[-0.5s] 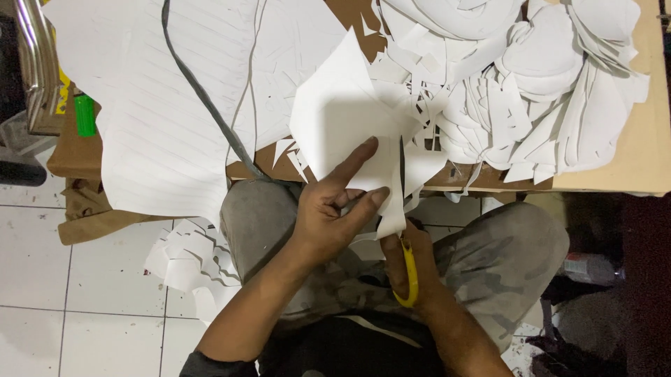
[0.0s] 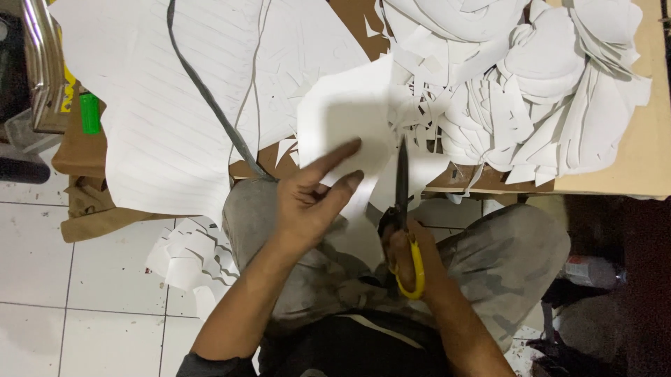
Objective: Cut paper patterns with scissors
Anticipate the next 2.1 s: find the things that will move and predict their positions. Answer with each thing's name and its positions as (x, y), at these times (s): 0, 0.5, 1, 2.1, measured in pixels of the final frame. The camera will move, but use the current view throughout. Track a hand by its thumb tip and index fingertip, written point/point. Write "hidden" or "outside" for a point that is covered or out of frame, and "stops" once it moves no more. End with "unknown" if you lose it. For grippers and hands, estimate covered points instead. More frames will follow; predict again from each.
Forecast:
yellow-handled scissors: (404, 222) (403, 222) (401, 218) (398, 253)
white paper pattern piece: (344, 126) (358, 137) (364, 139) (330, 186)
left hand: (363, 181)/(358, 145) (359, 192)/(355, 150) (362, 199)/(360, 157) (321, 207)/(335, 164)
right hand: (391, 240)/(377, 224) (401, 242)/(384, 223) (393, 236)/(379, 231) (381, 258)/(378, 263)

